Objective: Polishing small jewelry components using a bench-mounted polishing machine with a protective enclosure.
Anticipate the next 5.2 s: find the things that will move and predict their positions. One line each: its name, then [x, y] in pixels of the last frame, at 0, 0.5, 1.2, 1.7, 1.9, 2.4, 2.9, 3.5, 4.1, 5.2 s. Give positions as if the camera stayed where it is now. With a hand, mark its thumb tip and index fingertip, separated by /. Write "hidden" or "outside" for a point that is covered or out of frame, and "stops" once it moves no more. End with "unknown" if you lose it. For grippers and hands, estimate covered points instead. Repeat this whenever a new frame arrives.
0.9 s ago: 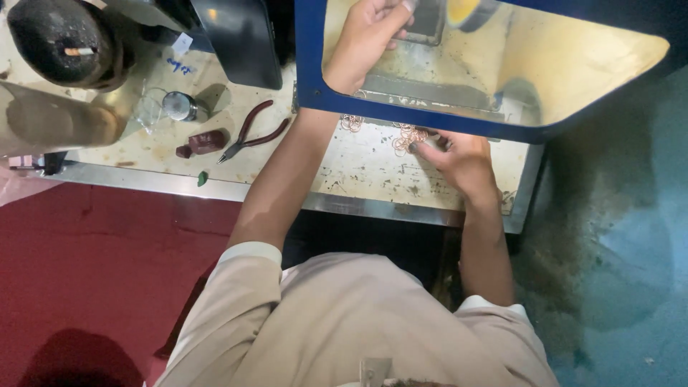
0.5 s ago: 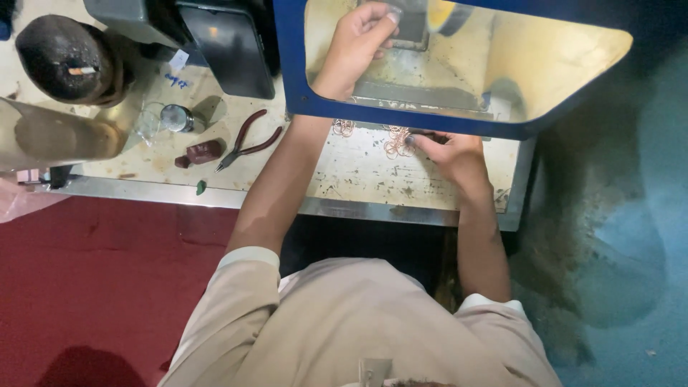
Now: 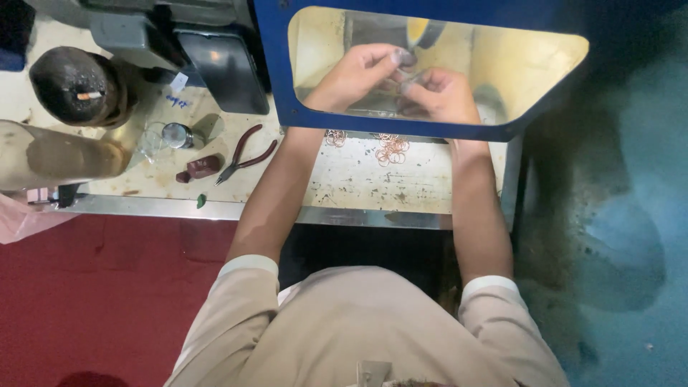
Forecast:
small metal ring: [402, 59] [382, 45] [374, 36] [375, 37] [375, 38] [394, 55] [406, 57] [408, 55] [400, 46] [405, 57]
left hand: [403, 58]/[414, 61] [379, 43]/[381, 36] [374, 32]/[372, 28] [375, 33]/[373, 29] [374, 35]/[376, 29] [393, 53]/[395, 45] [404, 56]/[411, 55] [411, 52]/[412, 42] [402, 45]/[403, 36] [403, 51]/[401, 59]
right hand: [401, 86]/[407, 91] [385, 106]/[380, 97] [403, 54]/[423, 36] [409, 52]/[433, 42] [410, 59]/[431, 41] [399, 63]/[399, 55] [413, 59]/[410, 72] [415, 55]/[417, 60] [399, 51]/[407, 61] [407, 62]/[401, 55]

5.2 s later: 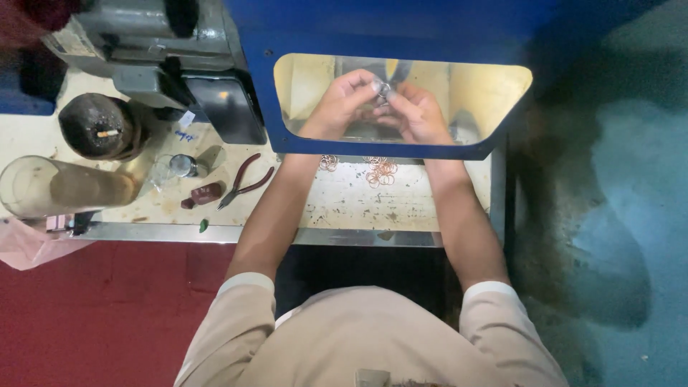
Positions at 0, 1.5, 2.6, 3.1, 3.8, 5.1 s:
right hand: [387, 94]/[382, 89] [388, 95]/[396, 95] [385, 93]/[391, 99] stops

